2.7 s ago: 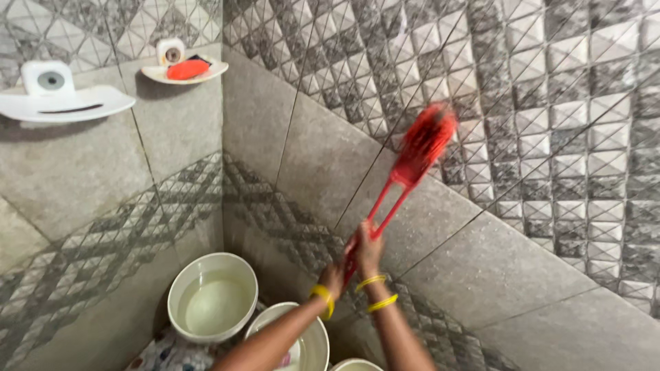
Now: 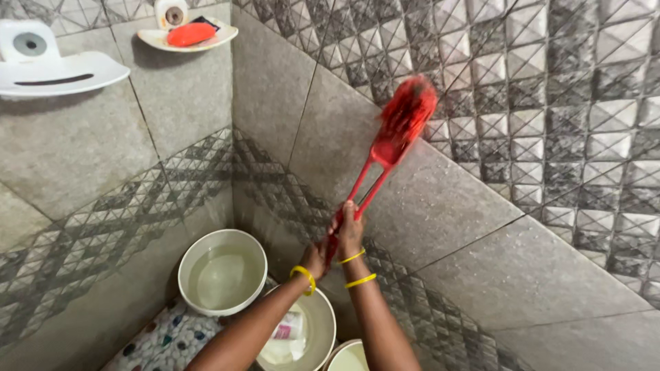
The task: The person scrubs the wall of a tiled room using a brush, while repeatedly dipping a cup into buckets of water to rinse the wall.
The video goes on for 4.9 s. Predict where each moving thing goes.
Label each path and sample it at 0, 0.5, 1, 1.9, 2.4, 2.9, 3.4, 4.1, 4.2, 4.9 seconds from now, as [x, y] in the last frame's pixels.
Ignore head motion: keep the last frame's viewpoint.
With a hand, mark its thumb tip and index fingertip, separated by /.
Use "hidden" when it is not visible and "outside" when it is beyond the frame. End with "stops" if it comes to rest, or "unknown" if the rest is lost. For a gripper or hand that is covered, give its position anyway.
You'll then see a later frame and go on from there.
red long-handled scrub brush: [378, 167] [380, 179] [380, 170] [333, 215] [322, 227] [334, 216] [333, 171] [347, 65] [352, 62] [323, 108]
left hand: [328, 256]/[325, 251] [319, 257]/[321, 279] [320, 252]/[324, 238] [297, 274]/[304, 303] [296, 276]/[299, 307] [298, 277]/[304, 297] [299, 244]/[309, 262] [289, 164]/[295, 186] [295, 164]/[303, 182] [275, 197]/[277, 212]
right hand: [349, 213]/[340, 225] [346, 222]/[336, 235] [347, 211]/[336, 224] [315, 243]/[306, 257] [309, 249]/[301, 266] [318, 236]/[309, 253] [313, 203]/[307, 219] [309, 116]/[312, 112] [318, 110]/[319, 110] [293, 147]/[287, 162]

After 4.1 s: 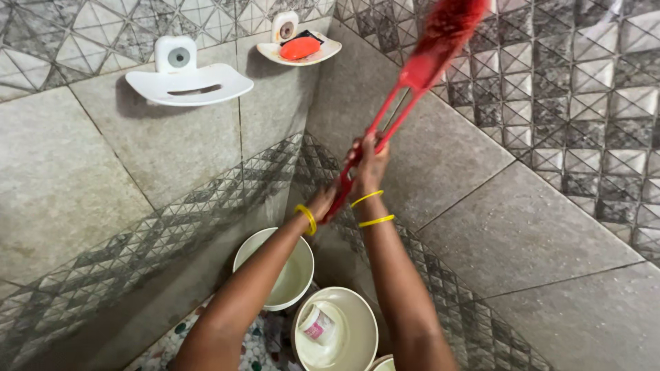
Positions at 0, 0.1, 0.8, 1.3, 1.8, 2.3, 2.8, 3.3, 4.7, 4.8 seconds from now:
red long-handled scrub brush: [404, 95] [410, 93] [373, 132] [379, 115] [334, 141] [321, 136] [335, 149] outside [395, 139] [354, 192]
left hand: [333, 182]/[336, 204] [339, 184]/[344, 201] [315, 212]/[314, 227] [322, 204]/[322, 218] [297, 221]/[297, 238] [296, 221]/[298, 236] [334, 234]/[340, 242] [319, 132]/[335, 143] [347, 230]/[349, 257] [336, 261]/[342, 288]
right hand: [363, 141]/[366, 137] [373, 136]/[374, 136] [341, 167]/[333, 181] [349, 154]/[337, 165] [317, 174]/[306, 186] [298, 181]/[314, 171] [324, 184]/[336, 180] [300, 39]/[315, 47] [365, 176]/[373, 176] [342, 210]/[348, 211]

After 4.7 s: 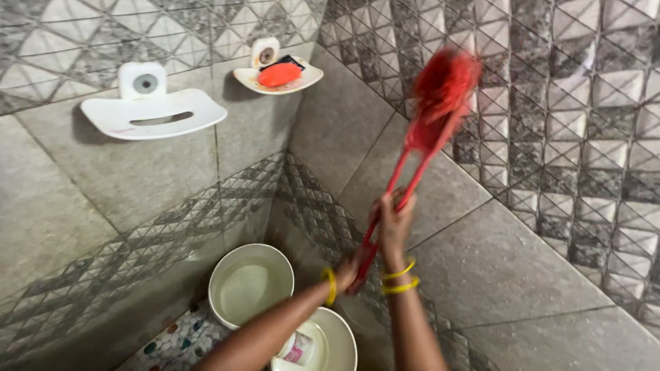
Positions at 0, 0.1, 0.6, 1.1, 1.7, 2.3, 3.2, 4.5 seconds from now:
red long-handled scrub brush: [412, 165] [367, 213] [404, 202] [423, 181] [459, 230] [411, 250] [474, 239] [519, 253]
left hand: [357, 251]/[359, 278] [345, 282]/[349, 310] [352, 272]/[350, 296] [346, 264]/[344, 279] [370, 277]/[363, 288] [357, 297]/[349, 319] [391, 286]/[388, 297] [418, 296]/[404, 318]
right hand: [382, 201]/[389, 202] [356, 232]/[361, 234] [377, 226]/[379, 229] [387, 211]/[380, 219] [417, 246]/[408, 257] [393, 261]/[384, 271] [441, 256]/[432, 262] [478, 268]/[465, 275]

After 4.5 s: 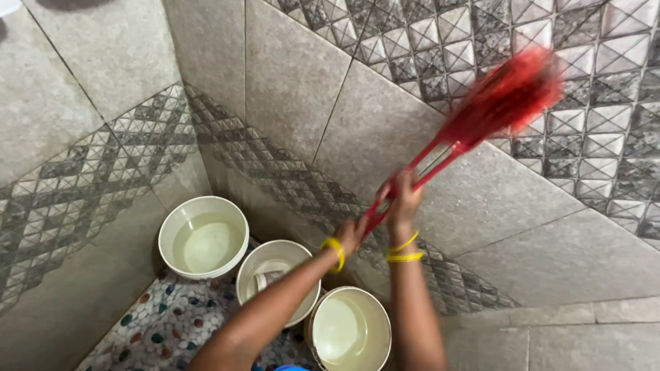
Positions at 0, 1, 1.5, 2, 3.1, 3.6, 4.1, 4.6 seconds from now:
red long-handled scrub brush: [445, 147] [452, 166] [442, 218] [437, 260] [514, 287] [617, 289] [531, 302] [477, 334]
left hand: [366, 217]/[359, 241] [372, 229]/[364, 253] [380, 265]/[375, 290] [375, 303]/[368, 331] [423, 305]/[403, 324] [456, 298]/[432, 311] [422, 316]/[401, 331] [399, 354]/outside
right hand: [405, 173]/[396, 184] [415, 189]/[405, 196] [415, 232]/[412, 234] [410, 259]/[415, 265] [482, 278]/[528, 297] [545, 271]/[586, 292] [497, 287]/[535, 308] [454, 320]/[473, 333]

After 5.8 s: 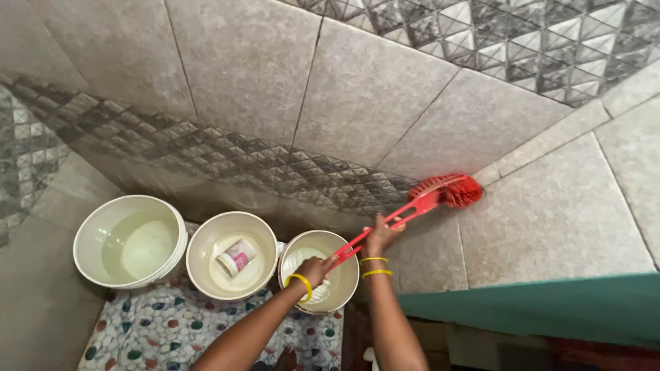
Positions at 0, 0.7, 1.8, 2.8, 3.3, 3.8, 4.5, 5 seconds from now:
red long-handled scrub brush: [402, 216] [359, 219] [337, 223] [316, 213] [277, 208] [267, 197] [292, 209] [275, 210]
left hand: [337, 259]/[325, 281] [312, 275]/[307, 299] [293, 281]/[289, 306] [287, 280]/[290, 300] [272, 283]/[282, 309] [267, 272]/[281, 294] [273, 280]/[284, 308] [260, 287]/[272, 313]
right hand: [379, 215]/[395, 216] [341, 222]/[356, 217] [317, 230]/[332, 229] [300, 225]/[313, 222] [267, 227]/[278, 215] [262, 211]/[275, 194] [278, 222]/[292, 212] [264, 229]/[275, 219]

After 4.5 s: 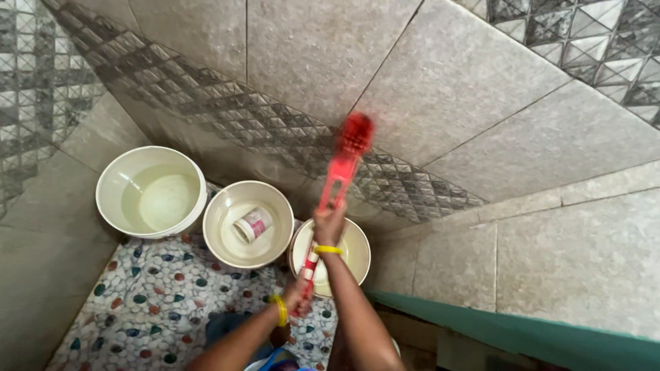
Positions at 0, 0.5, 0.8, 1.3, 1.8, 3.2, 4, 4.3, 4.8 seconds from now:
red long-handled scrub brush: [333, 198] [316, 195] [375, 213] [331, 206] [389, 223] [369, 206] [328, 196] [399, 210] [369, 215]
left hand: [302, 264]/[308, 293] [288, 267]/[295, 295] [326, 271]/[322, 289] [314, 278]/[311, 273] [323, 256]/[318, 252] [307, 245]/[300, 245] [305, 259]/[301, 273] [337, 253]/[332, 254] [318, 259]/[309, 272]
right hand: [317, 208]/[333, 201] [303, 212]/[315, 205] [352, 221]/[368, 217] [314, 208]/[326, 205] [377, 212]/[380, 220] [357, 198]/[364, 202] [317, 198]/[329, 196] [381, 206]/[385, 214] [354, 209]/[359, 213]

